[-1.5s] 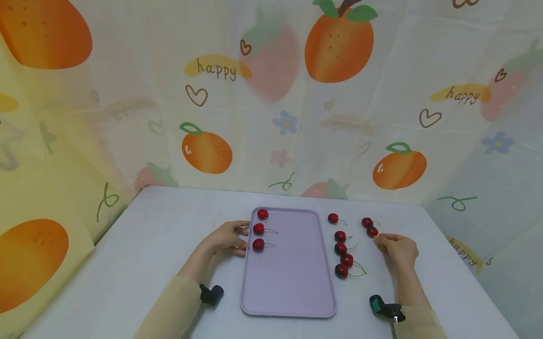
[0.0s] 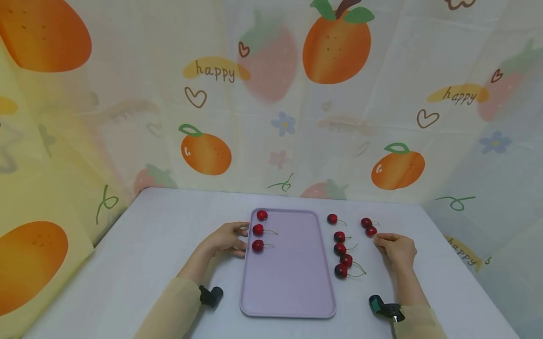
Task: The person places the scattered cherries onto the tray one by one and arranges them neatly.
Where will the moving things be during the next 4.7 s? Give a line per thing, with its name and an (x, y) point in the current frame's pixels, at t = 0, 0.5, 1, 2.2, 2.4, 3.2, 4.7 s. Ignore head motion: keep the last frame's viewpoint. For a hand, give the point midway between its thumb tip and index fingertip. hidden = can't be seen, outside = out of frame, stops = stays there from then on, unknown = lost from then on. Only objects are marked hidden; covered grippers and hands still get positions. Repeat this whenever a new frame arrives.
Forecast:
dark red cherry: (371, 231) (367, 225) (360, 220) (314, 220) (303, 220) (270, 236) (257, 259)
right hand: (371, 237) (368, 233) (361, 226) (318, 223) (308, 223) (276, 238) (262, 258)

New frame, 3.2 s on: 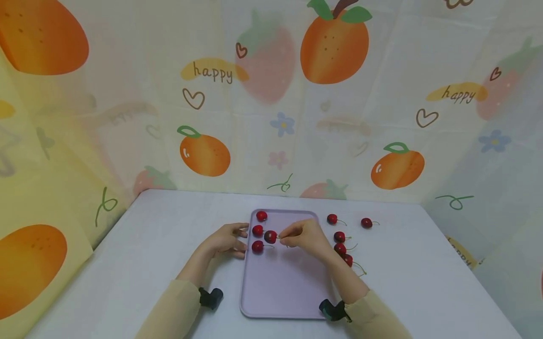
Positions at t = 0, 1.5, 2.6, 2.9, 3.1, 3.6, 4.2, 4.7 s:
dark red cherry: (270, 236) (256, 260) stops
right hand: (275, 238) (262, 259) (263, 258) (264, 253) (267, 248) (284, 231) (325, 211) (356, 207)

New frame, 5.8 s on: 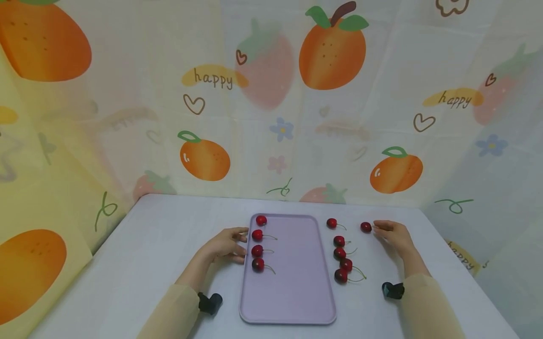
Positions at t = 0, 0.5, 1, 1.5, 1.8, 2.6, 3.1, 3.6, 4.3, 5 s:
dark red cherry: (366, 227) (365, 227) (366, 227) (366, 226) (364, 224) (342, 220) (327, 221) (309, 228) (281, 245) (263, 263)
right hand: (368, 226) (369, 230) (369, 232) (368, 231) (367, 227) (346, 221) (332, 221) (315, 228) (288, 244) (271, 261)

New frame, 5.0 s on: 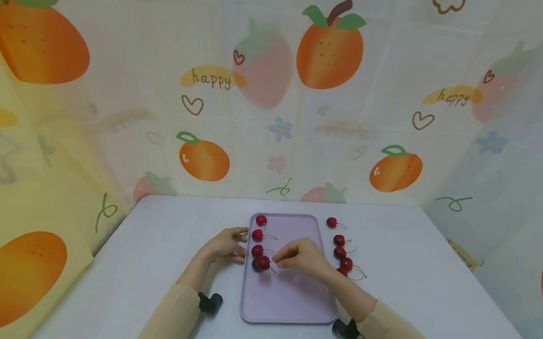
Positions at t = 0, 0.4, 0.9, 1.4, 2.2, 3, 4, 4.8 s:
dark red cherry: (263, 263) (257, 274) (256, 280) stops
right hand: (271, 261) (265, 271) (263, 278) (263, 282) (262, 283) (267, 275) (307, 245) (348, 246)

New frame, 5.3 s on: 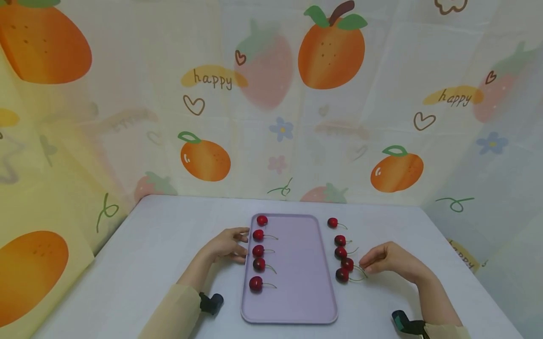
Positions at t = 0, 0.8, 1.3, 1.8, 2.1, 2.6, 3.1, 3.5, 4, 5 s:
dark red cherry: (342, 275) (342, 275) (342, 275) (342, 274) (342, 273) (341, 272) (340, 272) (337, 266) (324, 251) (303, 229)
right hand: (357, 265) (356, 275) (356, 275) (355, 272) (355, 271) (354, 269) (352, 270) (349, 264) (336, 249) (312, 229)

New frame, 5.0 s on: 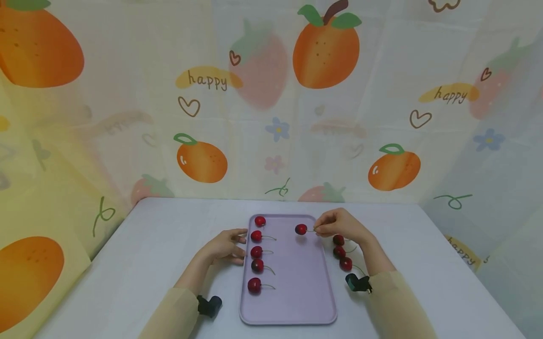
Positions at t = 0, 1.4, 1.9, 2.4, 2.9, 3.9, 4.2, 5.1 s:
dark red cherry: (301, 229) (291, 224) stops
right hand: (310, 229) (300, 223) (301, 220) (306, 217) (314, 209) (344, 223) (348, 233) (352, 259)

